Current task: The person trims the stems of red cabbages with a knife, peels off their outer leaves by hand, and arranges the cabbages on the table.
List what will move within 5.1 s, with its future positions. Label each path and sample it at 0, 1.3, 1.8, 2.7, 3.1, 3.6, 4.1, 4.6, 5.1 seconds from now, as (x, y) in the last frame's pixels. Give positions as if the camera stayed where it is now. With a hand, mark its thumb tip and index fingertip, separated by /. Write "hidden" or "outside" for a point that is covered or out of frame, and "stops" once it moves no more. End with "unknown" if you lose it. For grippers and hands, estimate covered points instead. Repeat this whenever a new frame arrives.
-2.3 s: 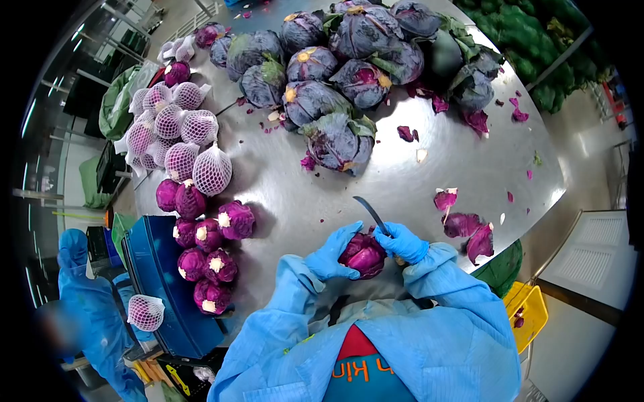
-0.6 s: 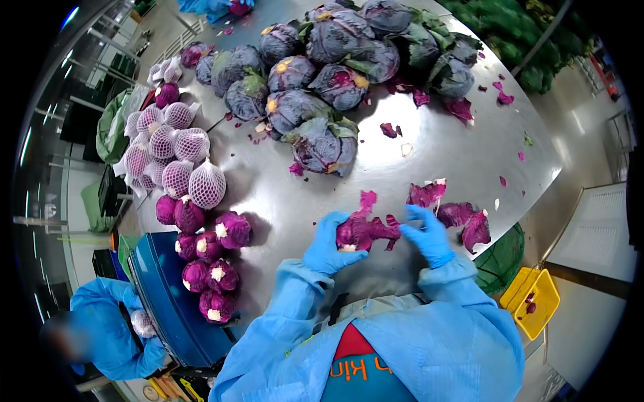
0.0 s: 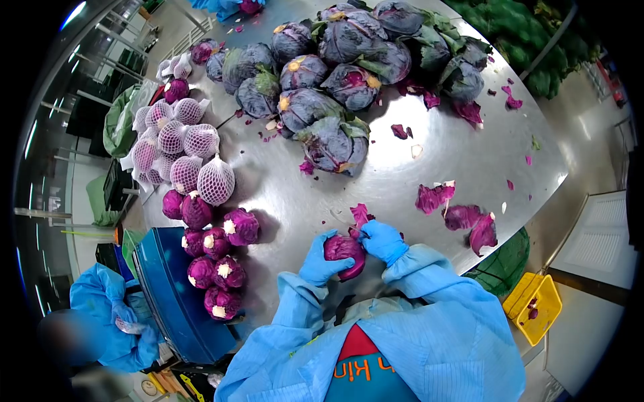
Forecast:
trimmed red cabbage: (344, 257) (369, 259) (375, 256) (376, 252) (383, 258) (362, 268) (369, 248) (376, 250) (387, 257)
curved knife with wooden handle: hidden hidden (385, 258) hidden hidden (472, 208) (396, 225) (399, 225) (399, 242)
left hand: (352, 262)/(333, 233) (374, 278)/(357, 235) (386, 271)/(358, 238) (391, 268)/(361, 237) (394, 272)/(379, 234) (367, 289)/(354, 258) (384, 255)/(352, 232) (394, 266)/(358, 233) (400, 272)/(377, 238)
right hand: (358, 237)/(362, 234) (443, 237)/(445, 233) (391, 266)/(402, 270) (385, 252)/(392, 253) (386, 246)/(386, 240) (470, 221)/(475, 205) (384, 238)/(385, 228) (385, 243)/(394, 237) (400, 252)/(402, 248)

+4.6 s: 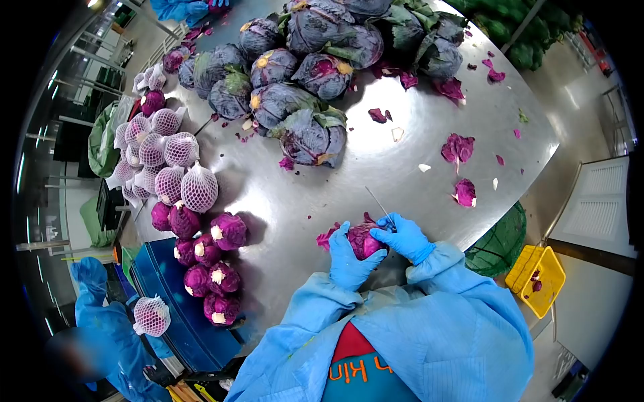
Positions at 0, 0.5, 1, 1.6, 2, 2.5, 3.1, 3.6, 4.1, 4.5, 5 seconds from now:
trimmed red cabbage: (364, 240) (377, 247) (365, 248) (365, 243) (372, 245) (358, 249) (355, 251) (349, 251) (348, 255) (353, 286) (350, 274)
curved knife with wooden handle: (385, 213) (387, 230) (391, 222) (376, 224) (385, 226) (389, 225) (381, 225) (374, 224) (396, 199) (413, 180) (359, 258)
left hand: (384, 255)/(344, 225) (392, 261)/(363, 229) (382, 261)/(341, 234) (385, 253)/(341, 230) (385, 262)/(353, 231) (372, 265)/(339, 228) (363, 272)/(342, 228) (355, 270)/(335, 229) (355, 275)/(340, 230) (350, 307)/(351, 254) (356, 292)/(345, 248)
right hand: (373, 233)/(382, 225) (389, 240)/(392, 236) (389, 243)/(390, 224) (382, 242)/(382, 230) (388, 246)/(390, 238) (379, 252)/(386, 226) (379, 218)/(386, 215) (365, 243)/(365, 231) (374, 226)/(377, 221) (407, 193)/(412, 178) (368, 267)/(364, 257)

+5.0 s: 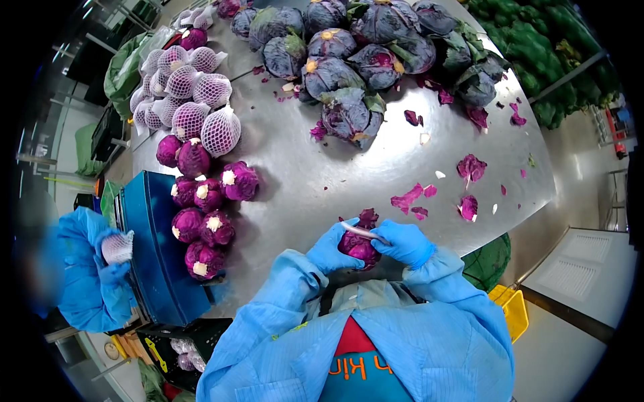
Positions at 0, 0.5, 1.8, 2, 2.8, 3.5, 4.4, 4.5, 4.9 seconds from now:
trimmed red cabbage: (359, 248) (349, 250) (352, 237) (346, 231) (353, 227) (350, 228) (360, 230) (360, 232) (342, 226)
curved knife with wooden handle: (370, 235) (440, 197) (397, 246) (410, 217) (375, 238) hidden (404, 185) (409, 191) (452, 215)
pile of purple cabbage leaves: (409, 199) (409, 199) (409, 199) (409, 199) (409, 199) (409, 199) (425, 187) (425, 187) (467, 191)
left hand: (362, 266)/(359, 223) (346, 266)/(345, 220) (346, 235)/(353, 218) (348, 229)/(333, 213) (360, 224)/(340, 211) (350, 252)/(349, 204) (366, 250)/(348, 208) (361, 253)/(350, 204) (339, 234)/(343, 208)
right hand: (376, 246)/(375, 235) (428, 199)/(437, 190) (399, 268)/(406, 257) (402, 239)/(407, 221) (375, 253)/(381, 243) (360, 233)/(364, 215) (387, 201)/(388, 187) (395, 198)/(397, 185) (436, 210)/(445, 199)

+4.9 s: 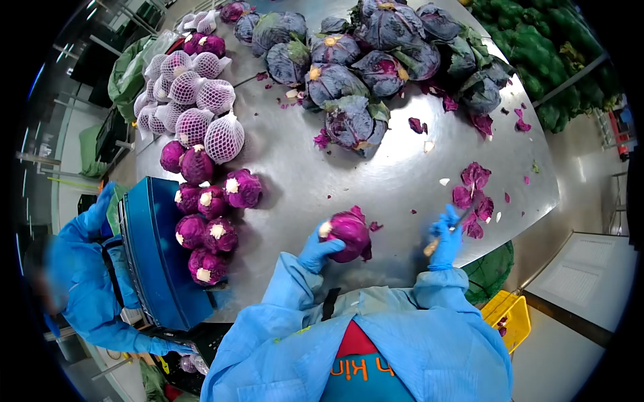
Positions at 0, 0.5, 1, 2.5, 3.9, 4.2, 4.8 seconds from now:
trimmed red cabbage: (345, 236) (337, 230) (357, 233) (364, 228) (355, 232) (357, 238) (344, 234)
curved knife with wooden handle: (455, 225) (380, 205) (416, 208) (367, 220) (401, 220) (368, 225) (377, 224)
left hand: (342, 245)/(346, 218) (336, 246)/(330, 209) (368, 256)/(348, 211) (378, 240)/(351, 215) (367, 248)/(345, 213) (368, 253)/(352, 216) (354, 248)/(331, 215)
right hand: (440, 220)/(448, 208) (369, 208)/(360, 197) (417, 226)/(402, 212) (374, 230)/(386, 237) (396, 226)/(392, 210) (377, 238)/(373, 225) (417, 215)/(429, 198)

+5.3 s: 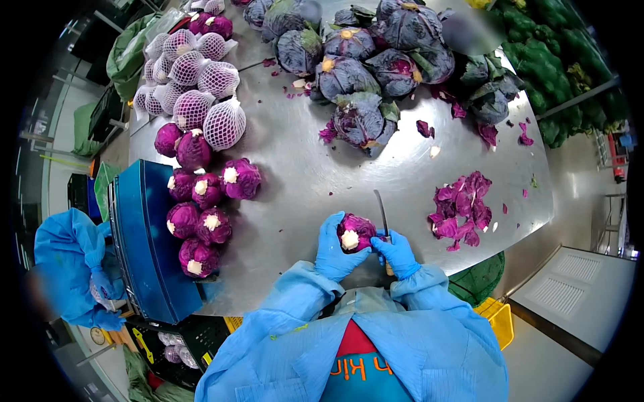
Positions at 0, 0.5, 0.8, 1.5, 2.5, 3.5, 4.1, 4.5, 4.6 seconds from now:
trimmed red cabbage: (355, 234) (349, 243) (344, 247) (330, 235) (333, 231) (347, 250) (360, 261) (327, 237) (327, 237)
curved knife with wooden handle: (385, 226) (439, 184) (352, 216) (361, 224) (362, 224) (361, 231) (414, 192) (382, 197) (368, 199)
left hand: (368, 249)/(341, 215) (354, 264)/(339, 223) (345, 266)/(329, 229) (339, 245)/(320, 223) (342, 243)/(324, 221) (345, 246)/(353, 233) (356, 279)/(361, 237) (298, 241)/(340, 221) (296, 238)/(337, 219)
right hand: (374, 238)/(373, 237) (431, 200)/(438, 187) (357, 239)/(350, 221) (349, 242)/(352, 230) (351, 243)/(355, 226) (368, 239)/(364, 219) (416, 193)/(399, 200) (371, 211)/(368, 200) (356, 217)/(354, 205)

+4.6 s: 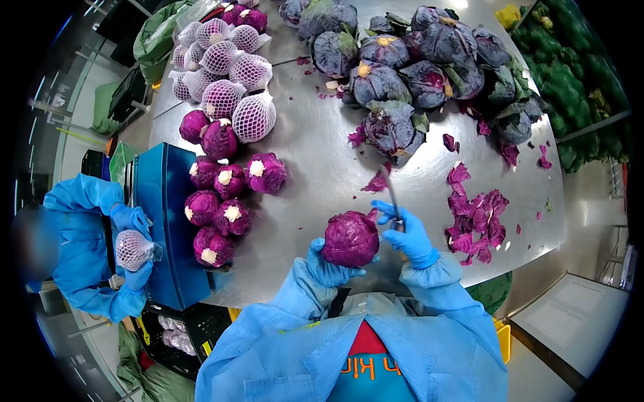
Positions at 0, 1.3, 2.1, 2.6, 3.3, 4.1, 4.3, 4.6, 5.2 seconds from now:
trimmed red cabbage: (351, 239) (360, 247) (381, 241) (381, 240) (383, 237) (388, 235) (383, 237) (363, 246) (367, 247)
curved knife with wooden handle: (394, 206) (488, 239) (389, 247) (384, 242) (383, 227) (381, 211) (382, 210) (460, 194) (375, 240)
pile of purple cabbage leaves: (476, 220) (502, 238) (504, 247) stops
left hand: (321, 237)/(362, 223) (361, 263)/(351, 239) (385, 259)/(367, 218) (388, 257)/(367, 215) (392, 256)/(374, 219) (395, 242)/(383, 223) (392, 246)/(377, 219) (375, 261)/(358, 223) (372, 269)/(365, 221)
right hand: (381, 222)/(380, 211) (482, 230)/(490, 221) (391, 258)/(401, 261) (390, 251)/(392, 252) (391, 239)/(396, 249) (386, 242)/(392, 232) (385, 238)/(393, 232) (449, 210)/(459, 198) (374, 259)/(378, 237)

